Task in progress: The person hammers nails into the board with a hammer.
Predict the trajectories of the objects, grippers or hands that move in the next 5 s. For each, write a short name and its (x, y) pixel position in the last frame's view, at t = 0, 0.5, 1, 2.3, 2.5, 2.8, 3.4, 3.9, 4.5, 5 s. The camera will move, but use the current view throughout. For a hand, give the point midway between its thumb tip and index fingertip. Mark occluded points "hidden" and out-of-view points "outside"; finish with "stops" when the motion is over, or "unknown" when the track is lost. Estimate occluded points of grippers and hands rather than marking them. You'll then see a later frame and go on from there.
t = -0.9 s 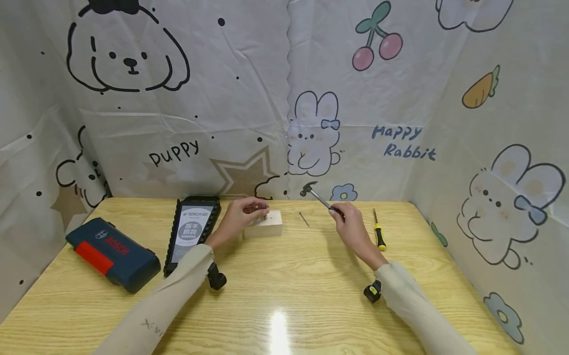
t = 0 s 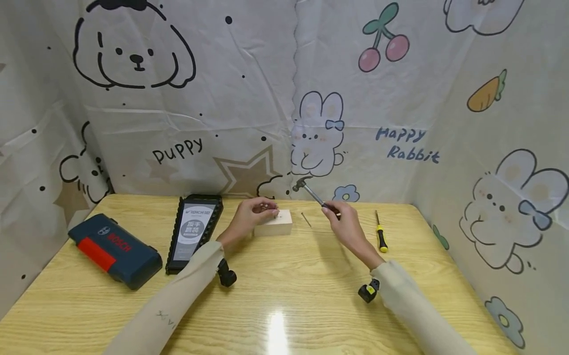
small claw hammer: (320, 200) (308, 199) (304, 204) (300, 207) (302, 204) (300, 206) (300, 202) (298, 204) (303, 198) (302, 206)
right hand: (321, 206) (312, 205) (309, 210) (309, 209) (308, 212) (308, 213) (307, 208) (304, 209) (308, 204) (309, 211)

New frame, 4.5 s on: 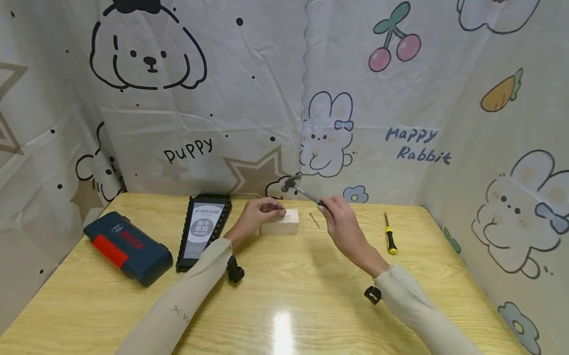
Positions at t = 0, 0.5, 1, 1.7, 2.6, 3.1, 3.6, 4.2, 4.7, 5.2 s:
small claw hammer: (312, 198) (310, 206) (309, 206) (309, 205) (343, 200) (349, 201) (351, 201) (347, 203) (350, 203) (345, 205)
metal nail: (315, 220) (315, 220) (315, 220) (315, 220) (315, 220) (315, 220) hidden hidden (310, 203) (289, 209)
left hand: (283, 210) (283, 210) (284, 210) (284, 210) (292, 206) (316, 217) (311, 225) (308, 223) (307, 202) (285, 201)
right hand: (317, 205) (317, 212) (315, 212) (315, 211) (348, 205) (355, 207) (356, 206) (352, 210) (355, 208) (350, 211)

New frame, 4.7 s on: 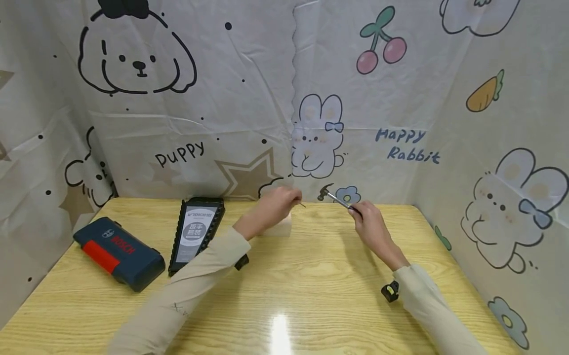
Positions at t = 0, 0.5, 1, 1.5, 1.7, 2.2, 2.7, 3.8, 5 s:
small claw hammer: (342, 203) (337, 206) (336, 206) (334, 208) (334, 208) (331, 209) (329, 210) (319, 203) (307, 203)
metal nail: (301, 204) (281, 211) (280, 211) (281, 215) (280, 215) (280, 211) (280, 211) hidden (280, 208)
left hand: (298, 203) (277, 203) (279, 206) (284, 209) (285, 211) (283, 209) (283, 212) stops
right hand: (347, 208) (342, 211) (340, 213) (339, 214) (338, 214) (335, 214) (333, 215) (324, 208) (314, 207)

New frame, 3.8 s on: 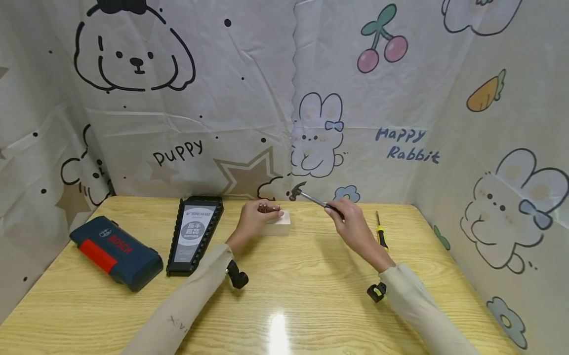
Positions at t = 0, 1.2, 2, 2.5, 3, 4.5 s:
small claw hammer: (318, 202) (306, 202) (308, 206) (312, 194) (307, 207) (308, 208)
right hand: (324, 207) (314, 207) (313, 212) (318, 200) (312, 213) (313, 214)

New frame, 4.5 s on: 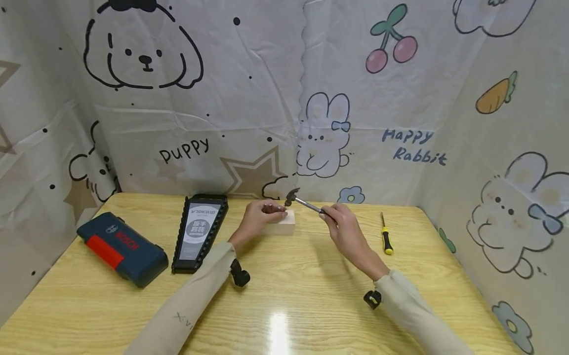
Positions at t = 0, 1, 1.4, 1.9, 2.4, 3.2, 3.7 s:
small claw hammer: (314, 208) (317, 196) (314, 207) (321, 211) (327, 213) (338, 215) (331, 222)
right hand: (318, 214) (322, 204) (318, 214) (325, 217) (331, 219) (338, 220) (331, 222)

